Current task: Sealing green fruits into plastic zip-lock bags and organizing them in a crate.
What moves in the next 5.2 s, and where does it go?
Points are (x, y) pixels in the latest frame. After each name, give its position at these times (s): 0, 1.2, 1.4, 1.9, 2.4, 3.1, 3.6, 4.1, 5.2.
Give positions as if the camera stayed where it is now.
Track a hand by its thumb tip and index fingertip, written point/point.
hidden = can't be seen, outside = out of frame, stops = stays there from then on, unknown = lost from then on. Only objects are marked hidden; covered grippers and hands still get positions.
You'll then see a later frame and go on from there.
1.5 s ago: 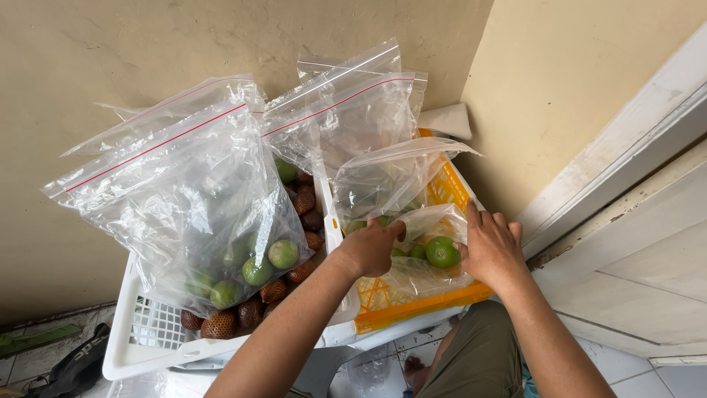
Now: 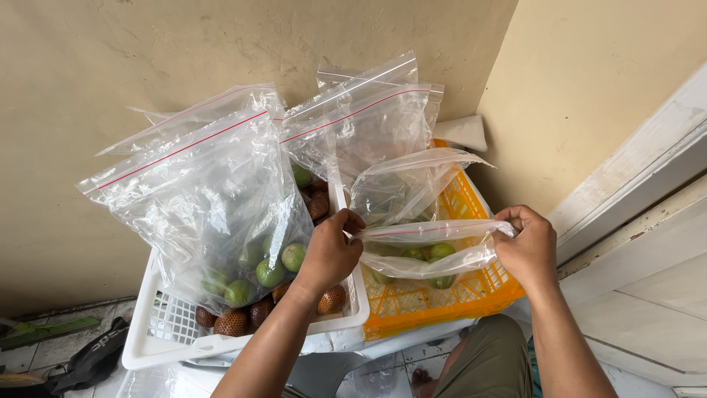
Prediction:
clear zip-lock bag with green limes: (425, 252) (425, 251) (426, 233) (419, 239) (425, 240) (422, 241) stops
left hand: (354, 242)/(362, 229) (356, 236)/(360, 232) (354, 230)/(354, 224) (365, 229)/(355, 226) (352, 242)/(356, 229) (344, 238)/(352, 229) (363, 231)/(372, 231) (373, 254)/(368, 242) (361, 226)/(366, 226)
right hand: (495, 235)/(496, 220) (499, 228)/(496, 219) (497, 203)/(502, 199) (472, 235)/(475, 230) (505, 232)/(510, 237) (490, 226)/(497, 231) (484, 221)/(489, 222) (496, 221)/(484, 214) (497, 226)/(490, 213)

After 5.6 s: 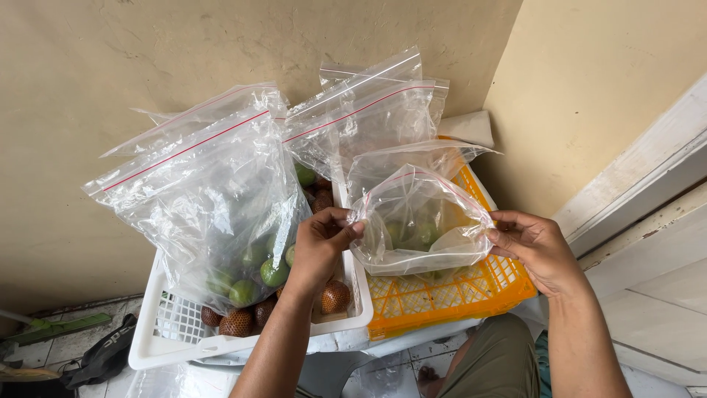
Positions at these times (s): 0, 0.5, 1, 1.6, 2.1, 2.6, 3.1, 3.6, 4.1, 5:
left hand: (362, 224)/(353, 225) (346, 225)/(337, 231) (329, 222)/(326, 220) (350, 233)/(363, 216) (351, 227)/(353, 219) (367, 236)/(366, 222) (342, 228)/(338, 228) (327, 222)/(334, 216) (326, 226)/(339, 201) (330, 223)/(326, 226)
right hand: (491, 238)/(488, 215) (488, 234)/(504, 239) (515, 220)/(523, 219) (516, 217)/(501, 198) (522, 244)/(505, 218) (491, 227)/(505, 229) (497, 232)/(510, 234) (510, 230)/(524, 236) (518, 223)/(531, 236) (507, 237)/(508, 219)

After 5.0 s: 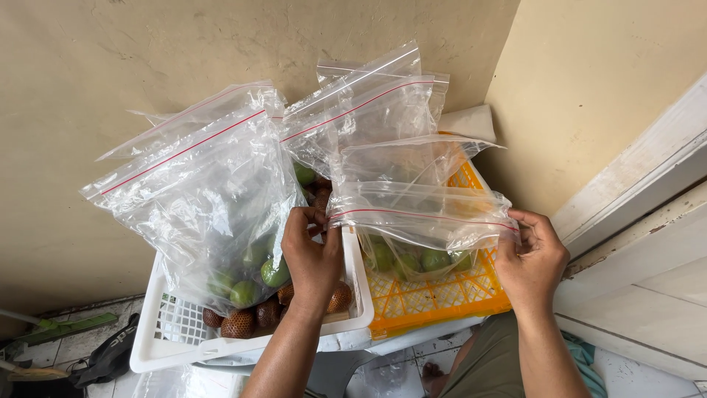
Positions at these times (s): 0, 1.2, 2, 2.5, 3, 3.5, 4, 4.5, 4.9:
left hand: (328, 222)/(324, 225) (325, 221)/(330, 215) (322, 220)/(325, 213) (320, 228)/(325, 221) (320, 228)/(333, 222) (337, 234)/(345, 232) (370, 234)/(367, 225) (366, 232)/(359, 228) (362, 235)/(358, 236)
right hand: (509, 234)/(511, 215) (522, 213)/(530, 223) (508, 225)/(513, 223) (513, 224)/(518, 223) (529, 246)/(508, 211) (519, 233)/(529, 201) (403, 236)/(406, 203) (400, 232)/(397, 228) (400, 233)/(398, 232)

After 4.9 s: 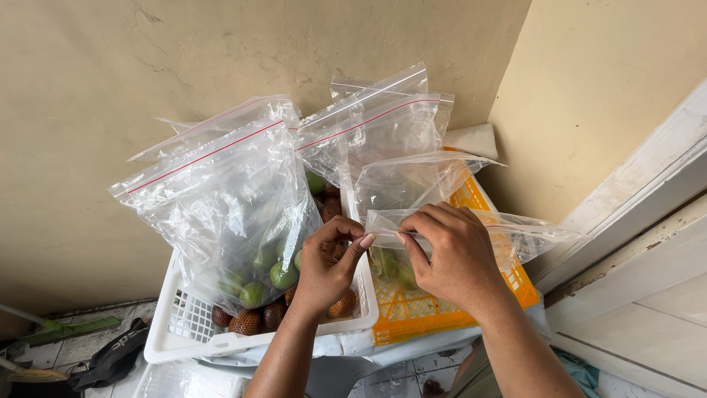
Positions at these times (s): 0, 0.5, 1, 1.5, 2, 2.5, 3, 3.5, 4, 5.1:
left hand: (369, 236)/(365, 238) (371, 238)/(367, 243) (370, 237)/(367, 244) (376, 242)/(367, 245) (374, 237)/(368, 244) (367, 236)/(361, 245) (379, 245)/(372, 243) (367, 246)/(362, 241) (378, 244)/(379, 245) (393, 241)/(387, 245)
right hand: (404, 235)/(402, 234) (397, 247)/(394, 240) (396, 242)/(394, 242) (393, 243)/(392, 244) (387, 243)/(386, 243) (403, 244)/(400, 239) (396, 247)/(395, 238) (393, 241)/(393, 241) (399, 244)/(399, 243) (421, 244)/(421, 247)

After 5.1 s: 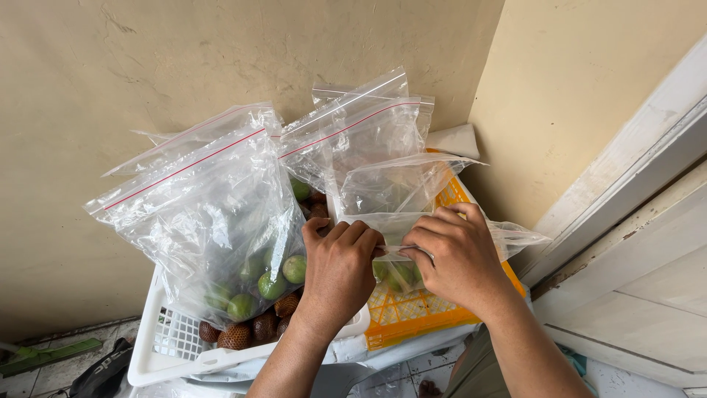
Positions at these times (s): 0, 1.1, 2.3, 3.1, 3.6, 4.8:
clear zip-lock bag with green limes: (414, 247) (405, 243) (404, 244) (405, 246) (402, 247) (399, 248)
left hand: (381, 245)/(376, 249) (384, 240)/(384, 249) (411, 249)/(408, 250) (411, 249)/(408, 250) (418, 251)/(419, 248) (438, 253)/(436, 251)
right hand: (409, 246)/(409, 250) (417, 242)/(419, 245) (428, 248)/(431, 253) (443, 251)/(442, 251) (451, 249)/(451, 248) (459, 245)/(454, 251)

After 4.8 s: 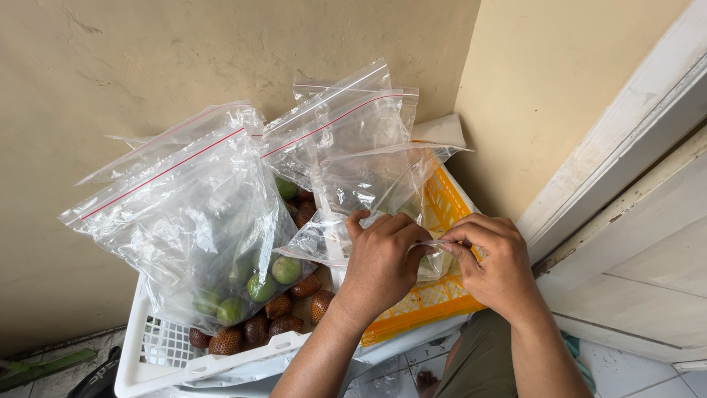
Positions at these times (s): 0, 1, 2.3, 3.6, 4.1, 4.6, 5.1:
clear zip-lock bag with green limes: (387, 243) (388, 240) (391, 239) (420, 241) (418, 241) (416, 238) (412, 237)
left hand: (427, 246)/(425, 245) (405, 250)/(422, 247) (436, 242)/(433, 241) (413, 244)/(406, 240) (405, 239)/(397, 239) (388, 231)/(380, 240) (383, 232)/(377, 239)
right hand: (447, 238)/(443, 244) (449, 244)/(453, 247) (461, 240)/(457, 241) (446, 235)/(446, 236) (445, 232)/(446, 233) (437, 225)/(438, 227) (426, 224)/(425, 221)

